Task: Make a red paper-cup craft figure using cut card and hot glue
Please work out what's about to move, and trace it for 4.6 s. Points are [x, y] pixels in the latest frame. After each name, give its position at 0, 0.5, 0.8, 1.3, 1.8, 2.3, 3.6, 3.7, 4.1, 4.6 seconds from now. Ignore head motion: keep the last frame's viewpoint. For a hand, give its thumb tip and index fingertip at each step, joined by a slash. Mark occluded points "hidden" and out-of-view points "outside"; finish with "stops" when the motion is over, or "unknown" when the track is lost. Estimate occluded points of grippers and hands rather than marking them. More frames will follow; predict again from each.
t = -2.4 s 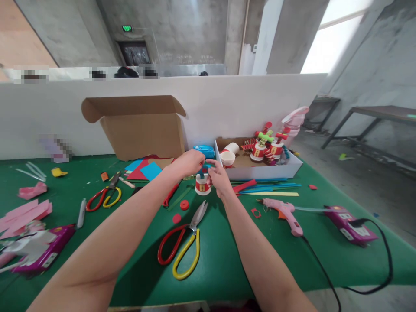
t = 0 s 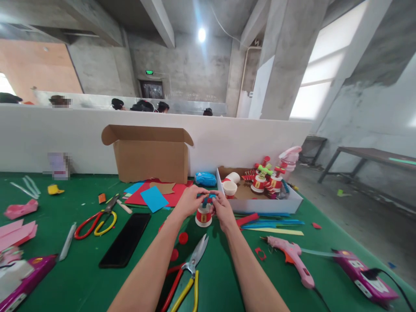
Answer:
left hand: [207, 195]/[211, 194] [200, 186]/[204, 185] [203, 189]/[204, 188] [203, 191]/[208, 188] [203, 193]/[209, 195] [202, 196]/[208, 197] [198, 199]/[209, 199] [199, 199]/[209, 199] [198, 198]/[208, 200] [193, 192]/[204, 185]
right hand: [210, 197]/[210, 193] [211, 196]/[214, 192] [211, 194]/[212, 198] [208, 195]/[209, 202] [209, 195]/[210, 201] [210, 196]/[210, 201] [210, 195]/[211, 202] [210, 195]/[211, 202] [210, 195]/[210, 203] [216, 194]/[214, 196]

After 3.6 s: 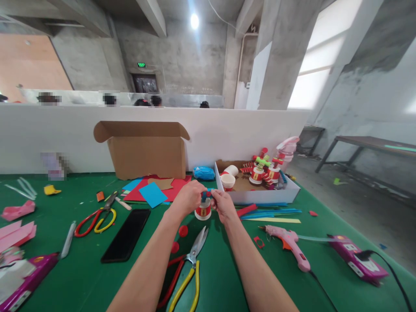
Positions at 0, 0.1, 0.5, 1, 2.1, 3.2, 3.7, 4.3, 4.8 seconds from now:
small round red piece: [175, 247] [175, 247] [175, 247] [175, 247] [175, 247] [175, 247] [175, 247] [171, 252] [199, 214]
left hand: [197, 193]/[208, 193] [197, 193]/[208, 193] [197, 192]/[207, 193] [191, 186]/[202, 179] [203, 182]/[202, 181] [205, 183]/[205, 181] [183, 178]/[184, 180] [170, 248]/[175, 252] [199, 208]/[197, 210]
right hand: [209, 188]/[210, 195] [209, 188]/[210, 195] [208, 188]/[209, 196] [214, 187]/[213, 189] [209, 191]/[209, 191] [211, 189]/[211, 191] [216, 187]/[214, 190] [225, 184]/[221, 187] [209, 207]/[208, 210]

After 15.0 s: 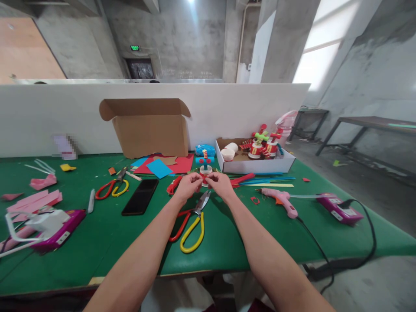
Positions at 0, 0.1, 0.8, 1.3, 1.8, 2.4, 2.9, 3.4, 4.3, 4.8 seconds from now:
pink hot glue gun: [281, 198] [281, 198] [281, 198] [281, 198] [281, 198] [281, 197] [281, 171] [240, 143] [244, 149] [237, 164]
right hand: [205, 179]/[204, 181] [205, 179]/[204, 181] [206, 175]/[206, 179] [205, 176]/[207, 180] [208, 177]/[207, 182] [290, 211]/[291, 211] [273, 181]/[275, 179] [238, 147]/[236, 145] [239, 148]/[236, 157] [234, 162]/[232, 172]

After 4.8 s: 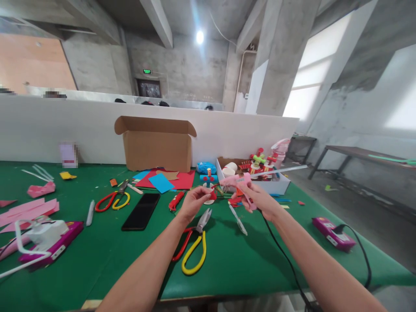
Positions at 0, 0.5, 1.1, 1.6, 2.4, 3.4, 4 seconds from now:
pink hot glue gun: [240, 185] [238, 185] [234, 163] [228, 163] stops
small round red piece: [213, 197] [214, 199] [219, 225] stops
left hand: [213, 194]/[210, 195] [214, 195]/[210, 197] [219, 222]/[218, 224] [217, 220]/[216, 222] stops
right hand: [238, 183]/[235, 192] [235, 184]/[232, 197] [228, 163]/[228, 169] [224, 163]/[224, 168] [223, 163]/[225, 169] stops

